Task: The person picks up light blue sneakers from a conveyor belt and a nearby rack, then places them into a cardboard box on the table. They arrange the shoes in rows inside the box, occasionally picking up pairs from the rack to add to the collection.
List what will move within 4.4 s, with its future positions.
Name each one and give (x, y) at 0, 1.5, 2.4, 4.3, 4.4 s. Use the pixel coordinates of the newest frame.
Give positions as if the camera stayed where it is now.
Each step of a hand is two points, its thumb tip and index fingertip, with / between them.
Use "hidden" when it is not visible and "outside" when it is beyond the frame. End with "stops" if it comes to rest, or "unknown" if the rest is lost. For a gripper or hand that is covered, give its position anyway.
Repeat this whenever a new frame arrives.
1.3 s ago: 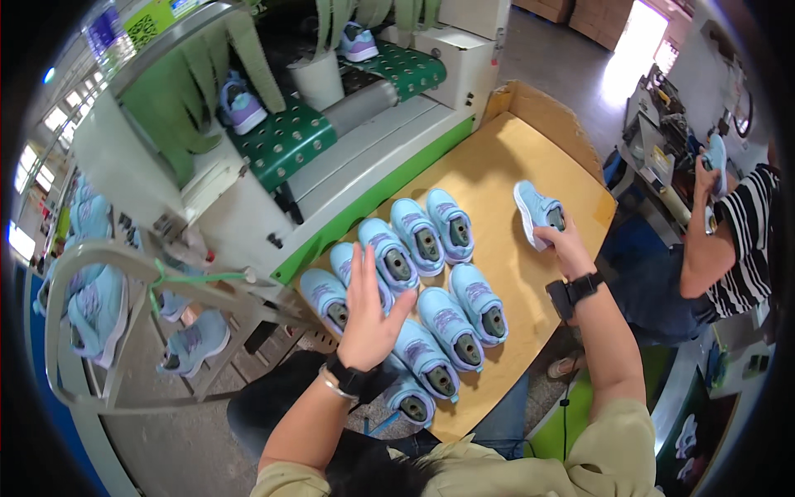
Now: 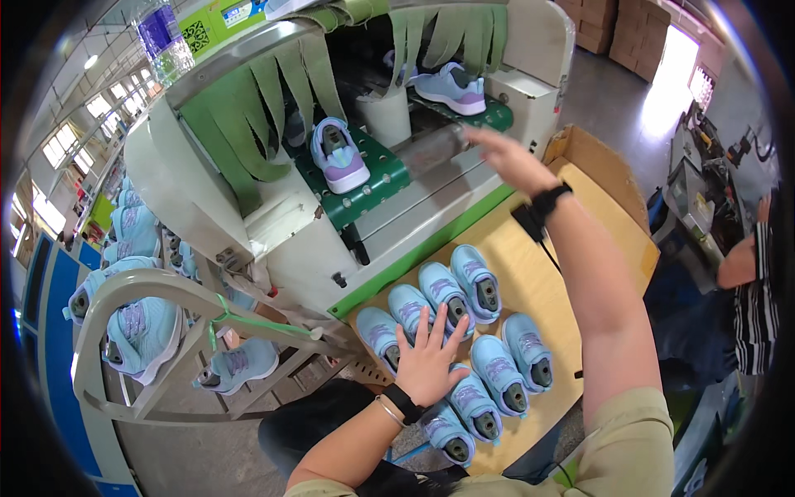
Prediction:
light blue sneaker: hidden (566, 302) (588, 348) (71, 376) (78, 375)
left hand: (466, 373)/(467, 319) (455, 370)/(456, 313) (477, 453)/(489, 411) (80, 436)/(60, 399) (82, 438)/(64, 400)
right hand: (483, 161)/(468, 137) (604, 315)/(599, 299) (612, 354)/(599, 344) (538, 385)/(555, 358) (536, 385)/(553, 358)

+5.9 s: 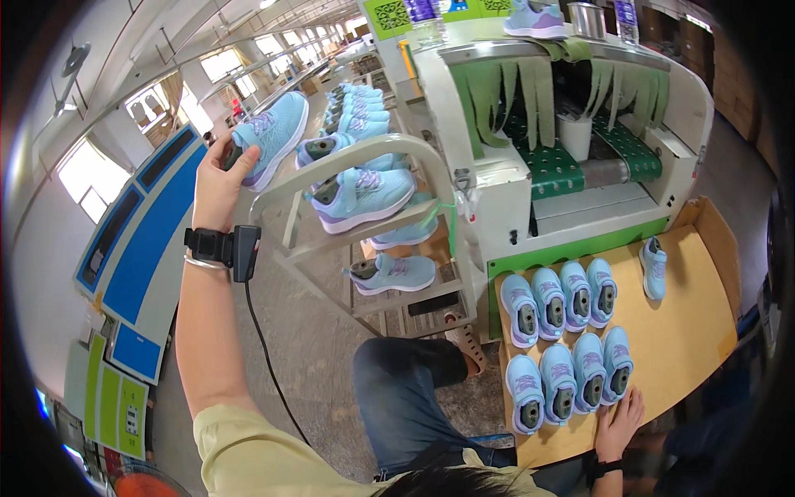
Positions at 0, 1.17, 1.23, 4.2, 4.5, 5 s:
light blue sneaker: (267, 139) (283, 225) (281, 226) (292, 220) stops
light blue sneaker: hidden hidden hidden (674, 344) (635, 280) (548, 148)
light blue sneaker: (616, 364) (616, 364) (616, 364) (616, 364) (616, 364) (676, 305)
left hand: (255, 148)/(243, 131) (266, 233)/(269, 202) (266, 232)/(269, 201) unknown
right hand: (607, 409)/(629, 391) (610, 409)/(633, 389) (610, 408)/(632, 389) (664, 365)/(680, 352) (612, 381)/(646, 327) (671, 331)/(692, 303)

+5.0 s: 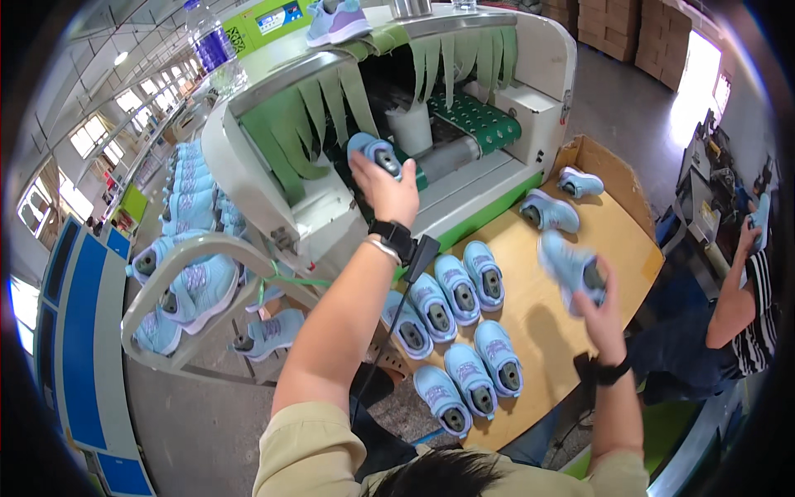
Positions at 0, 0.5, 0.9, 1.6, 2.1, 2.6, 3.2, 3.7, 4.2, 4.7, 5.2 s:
light blue sneaker: (549, 211) (549, 211) (551, 238) (507, 282) (545, 303) (466, 107) (456, 102) stops
light blue sneaker: (580, 184) (580, 184) (580, 184) (580, 184) (580, 184) (580, 184) (580, 184) (580, 184) (566, 180) (568, 237) (565, 339)
light blue sneaker: (375, 157) (359, 145) (359, 145) (359, 145) (359, 145) (359, 145) hidden hidden hidden hidden hidden
light blue sneaker: (571, 268) (445, 102) (445, 102) (445, 102) (445, 102) (445, 102) hidden hidden hidden hidden hidden
light blue sneaker: (484, 275) (484, 275) (484, 275) (391, 244) (388, 162) (387, 165) (379, 141) stops
light blue sneaker: hidden hidden hidden hidden (570, 207) (570, 207) (550, 263) (517, 283) (490, 282) stops
left hand: (406, 162)/(349, 152) (428, 294)/(392, 239) (428, 341)/(422, 295) (417, 272)/(367, 237) (413, 172)/(358, 162) (405, 200)/(360, 171) (412, 332)/(403, 293) (446, 335)/(430, 290) (432, 355)/(433, 306) (435, 352)/(439, 301) (434, 342)/(438, 293)
right hand: (575, 293)/(592, 256) (486, 153)/(503, 118) (562, 244)/(570, 231) (519, 294)/(517, 266) (551, 316)/(570, 281) (470, 133)/(475, 100) (579, 284)/(579, 271) (506, 288)/(521, 263) (563, 184)/(577, 168) (559, 254)/(563, 247) (556, 352)/(578, 331)

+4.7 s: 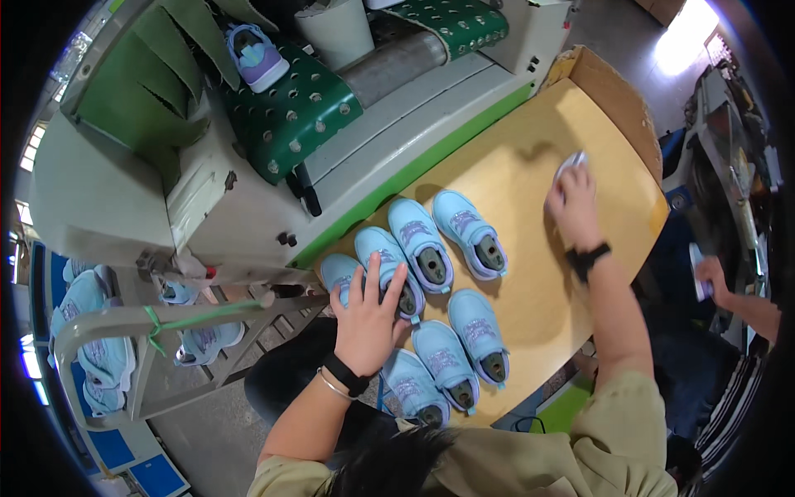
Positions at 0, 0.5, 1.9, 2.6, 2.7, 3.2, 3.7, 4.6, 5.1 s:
light blue sneaker: (569, 171) (565, 315) (556, 320) stops
light blue sneaker: (470, 232) (470, 232) (470, 232) (504, 140) (467, 14) outside stops
light blue sneaker: hidden (551, 140) (407, 253) (216, 90) stops
light blue sneaker: hidden hidden hidden hidden hidden (577, 162) (492, 159) (457, 342) (397, 352)
left hand: (402, 324)/(401, 266) (400, 311)/(399, 254) (403, 320)/(372, 213) (361, 171)/(290, 121) (394, 252)/(350, 194) (414, 291)/(388, 249) (416, 286)/(394, 247) (508, 382)/(442, 273) (456, 367)/(401, 306)
right hand: (555, 191)/(560, 181) (549, 320)/(575, 293) (494, 256)/(487, 197) (516, 167)/(542, 105) (486, 59)/(514, 2) (409, 214)/(389, 164) (489, 182)/(508, 147) (483, 381)/(506, 348) (486, 375)/(499, 339)

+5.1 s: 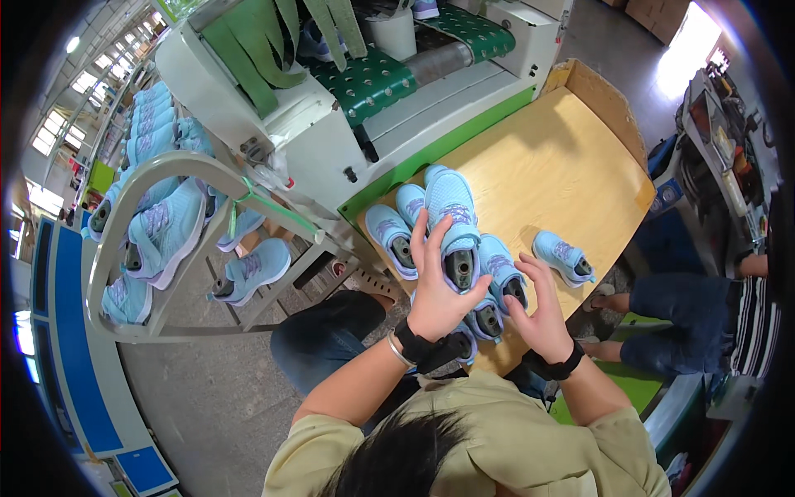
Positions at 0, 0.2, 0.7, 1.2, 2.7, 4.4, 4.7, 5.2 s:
light blue sneaker: (452, 226) (455, 225) (356, 52) (368, 41) (368, 41) hidden hidden hidden
light blue sneaker: (502, 271) (501, 273) (497, 272) (526, 84) (437, 4) hidden hidden hidden
light blue sneaker: hidden hidden hidden hidden (525, 202) (584, 236) (582, 235) (589, 241)
left hand: (487, 281)/(446, 215) (485, 278)/(446, 215) (401, 66)/(336, 47) (447, 242)/(426, 196) (446, 255)/(436, 208) stops
right hand: (509, 302)/(519, 263) (504, 304)/(519, 265) (502, 306)/(523, 265) (542, 105)/(559, 79) (529, 214)/(526, 183) (564, 277)/(578, 247) (560, 274)/(575, 247) (558, 270)/(572, 250)

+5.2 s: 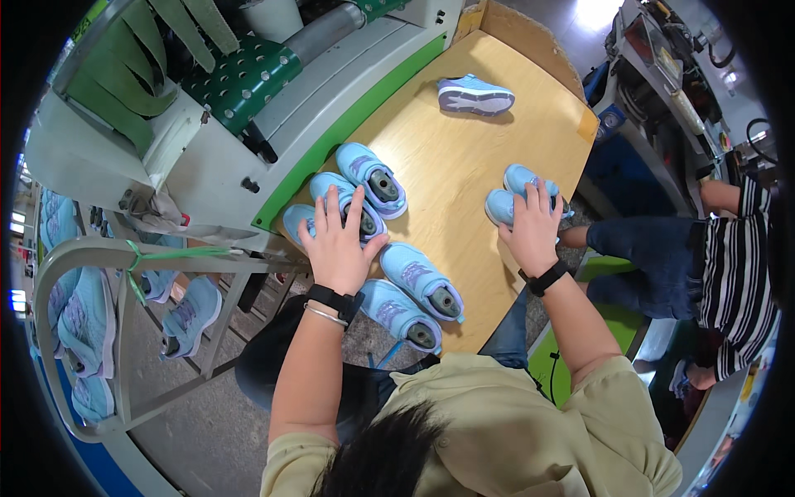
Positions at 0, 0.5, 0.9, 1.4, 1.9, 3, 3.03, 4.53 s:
light blue sneaker: hidden hidden hidden hidden hidden (498, 123) (498, 123) (510, 253)
right hand: (509, 225)/(520, 200) (508, 225)/(516, 198) (506, 227)/(513, 201) (506, 224)/(512, 196) (496, 233)/(510, 186) (542, 193)/(553, 170) (542, 189)/(552, 166) (509, 284)/(521, 253)

